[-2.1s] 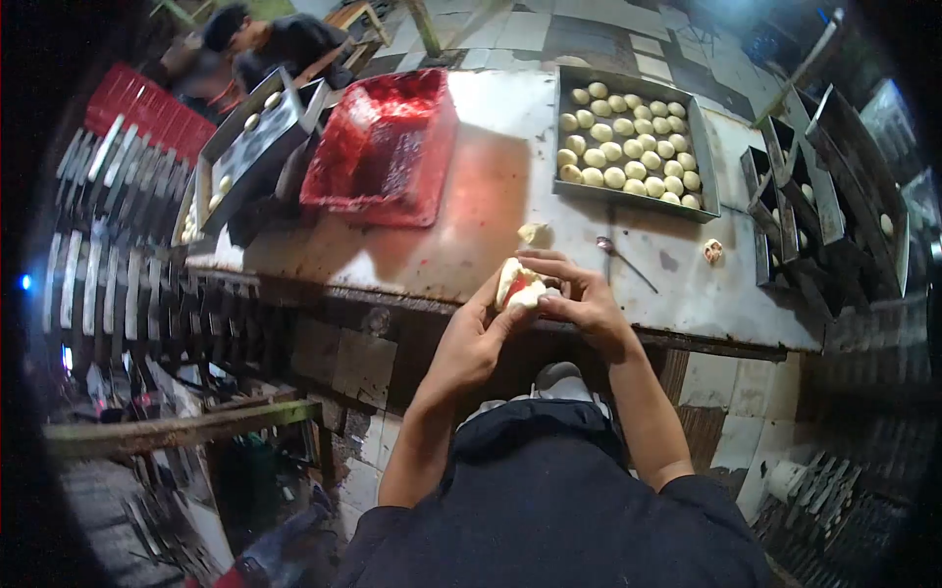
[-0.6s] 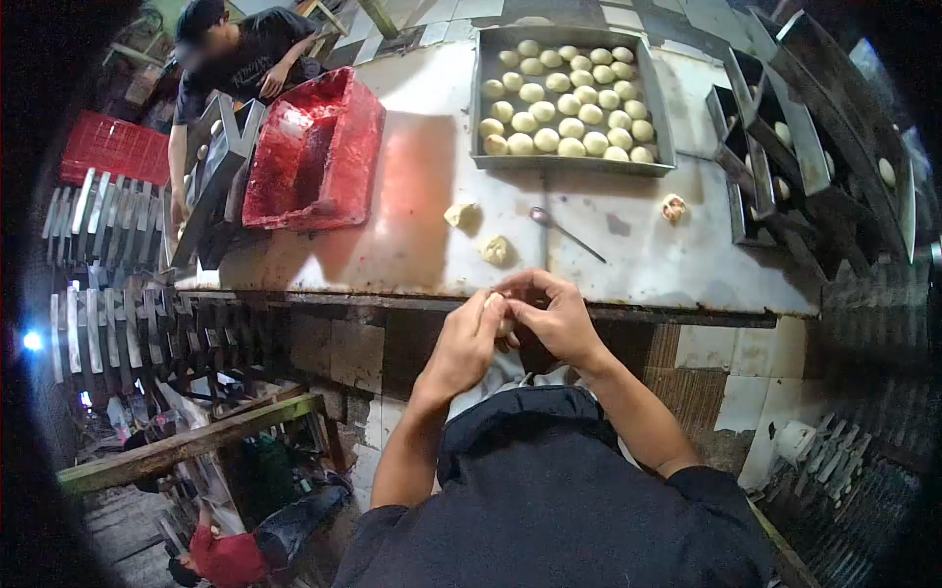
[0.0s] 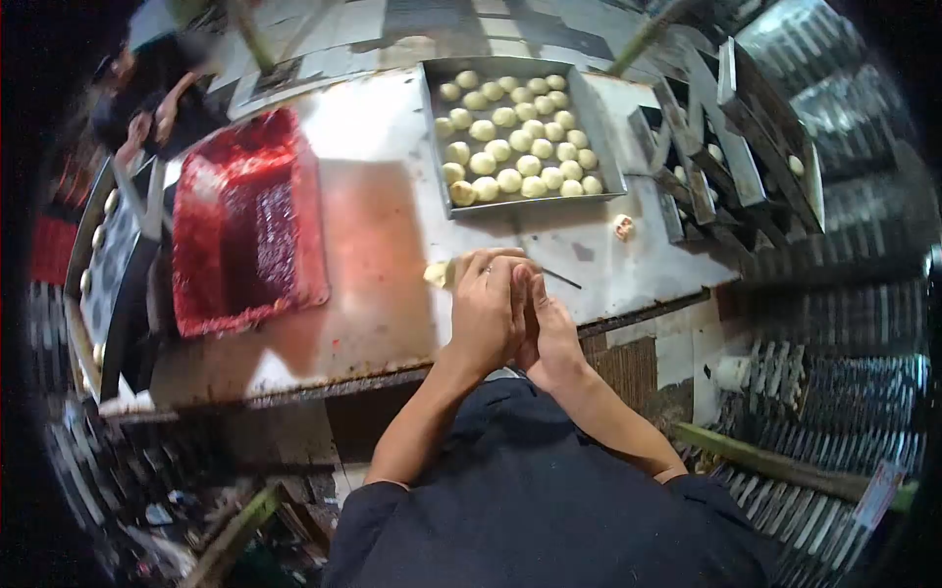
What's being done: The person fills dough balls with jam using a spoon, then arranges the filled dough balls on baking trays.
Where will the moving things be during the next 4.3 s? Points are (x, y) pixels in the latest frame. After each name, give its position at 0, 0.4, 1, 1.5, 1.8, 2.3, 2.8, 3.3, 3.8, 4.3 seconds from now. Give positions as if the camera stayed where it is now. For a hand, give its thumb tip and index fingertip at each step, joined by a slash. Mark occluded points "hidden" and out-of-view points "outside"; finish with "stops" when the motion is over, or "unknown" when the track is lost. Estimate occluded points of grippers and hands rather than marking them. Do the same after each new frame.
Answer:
metal spoon: (559, 278) (559, 278) (559, 278) (531, 263) (555, 279) (472, 249) (215, 265) (217, 279) (453, 261) (536, 266)
pale dough ball: (518, 294) (660, 247) (779, 150) stops
pale dough ball: hidden hidden hidden (486, 297) (488, 295) (459, 322) (163, 349) (162, 357) (365, 265) (499, 314)
left hand: (525, 274)/(525, 259) (579, 218)/(574, 194) (570, 264)/(559, 256) (493, 310)/(484, 296) (496, 287)/(495, 286) (469, 309)/(477, 306) (149, 357)/(161, 346) (159, 364)/(161, 351) (332, 272)/(354, 256) (510, 331)/(487, 288)
right hand: (541, 274)/(506, 274) (680, 245)/(655, 231) (814, 157)/(805, 149) (545, 276)/(548, 269) (559, 294)/(559, 293) (473, 300)/(484, 252) (219, 267)/(216, 259) (211, 274)/(214, 268) (462, 263)/(465, 261) (523, 316)/(500, 288)

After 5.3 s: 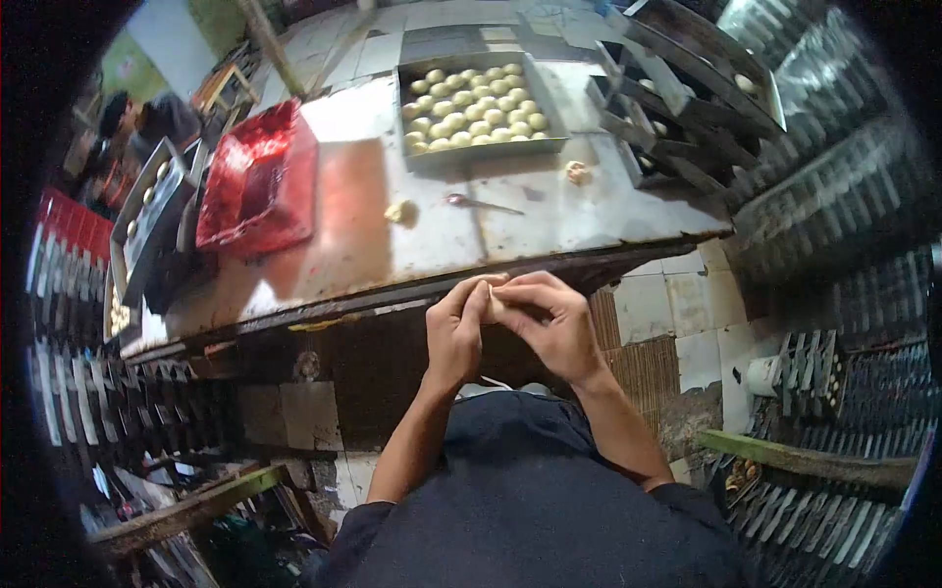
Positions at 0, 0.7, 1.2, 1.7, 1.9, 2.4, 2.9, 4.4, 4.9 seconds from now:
metal spoon: (483, 204) (483, 204) (483, 204) (483, 204) (470, 200) (292, 173) hidden (473, 216) (473, 216)
pale dough ball: (495, 301) (675, 230) (739, 71) (727, 73) stops
pale dough ball: (400, 213) (400, 213) (400, 213) (401, 216) (381, 230) (297, 216) (165, 279) (315, 243) (290, 421)
left hand: (483, 285)/(499, 282) (683, 219)/(679, 217) (581, 102)/(582, 100) (399, 219)/(387, 209) (376, 235)/(383, 221) (304, 213)/(317, 208) (160, 277)/(171, 276) (310, 255)/(310, 235) (291, 415)/(292, 398)
right hand: (503, 307)/(501, 292) (680, 232)/(660, 226) (748, 83)/(746, 78) (549, 204)/(548, 204) (483, 195)/(484, 188) (275, 192)/(289, 169) (239, 192)/(241, 190) (339, 249)/(326, 239) (312, 419)/(301, 404)

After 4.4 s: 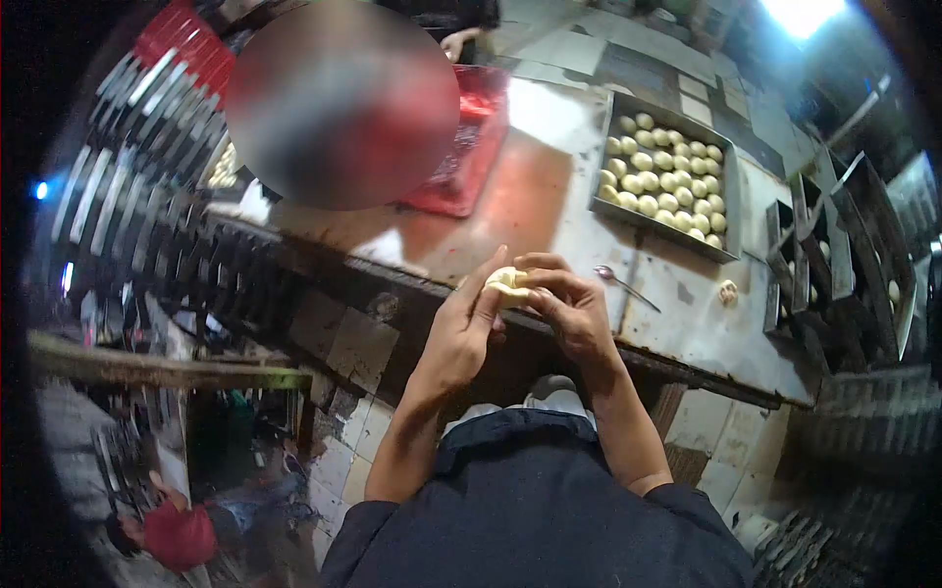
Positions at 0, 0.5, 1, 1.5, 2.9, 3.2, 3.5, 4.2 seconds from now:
metal spoon: (626, 287) (626, 287) (626, 287) (626, 287) (626, 287) (608, 271) (480, 241) hidden
pale dough ball: (509, 284) (418, 411) (645, 467) (775, 478) (880, 244) stops
pale dough ball: hidden hidden hidden hidden (662, 210) (549, 339) (476, 246) (309, 208)
left hand: (497, 292)/(500, 262) (395, 421)/(403, 404) (651, 466)/(656, 461) (783, 486)/(779, 480) (690, 214)/(682, 211) (563, 331)/(564, 323) (475, 238)/(488, 242) (291, 190)/(303, 192)
right hand: (527, 299)/(518, 280) (412, 431)/(410, 415) (655, 495)/(659, 490) (791, 482)/(795, 462) (671, 328)/(671, 320) (617, 284)/(619, 282) (472, 243)/(469, 240) (405, 150)/(409, 148)

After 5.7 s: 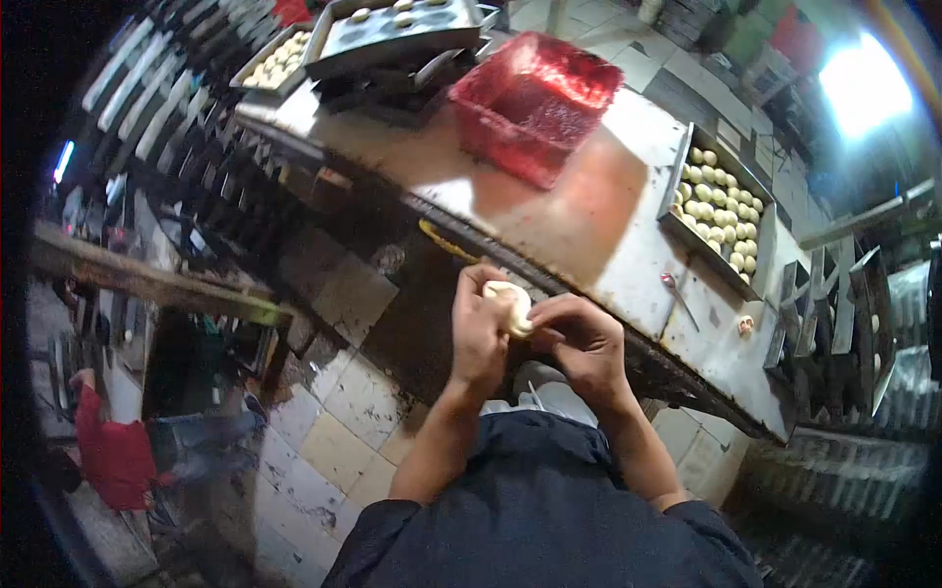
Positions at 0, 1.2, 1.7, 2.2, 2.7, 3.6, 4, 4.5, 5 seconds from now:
metal spoon: (680, 298) (680, 298) (680, 298) (680, 298) (680, 298) (535, 91) (543, 101) (555, 116) (682, 290)
pale dough ball: (508, 307) (749, 481) (818, 385) (871, 284) stops
pale dough ball: (731, 272) (731, 272) (731, 272) (732, 273) (766, 286) (451, 143) (387, 125) (517, 102) (679, 230)
left hand: (504, 298)/(506, 282) (770, 477)/(759, 478) (829, 355)/(834, 327) (737, 280)/(725, 270) (774, 298)/(772, 282) (440, 135)/(450, 138) (376, 117)/(390, 121) (498, 91)/(521, 95) (691, 247)/(682, 227)
right hand: (538, 336)/(538, 315) (765, 482)/(765, 475) (831, 386)/(825, 374) (889, 284)/(891, 278) (800, 349)/(798, 342) (544, 84)/(546, 84) (494, 112)/(498, 109) (563, 106)/(565, 105) (684, 285)/(685, 278)

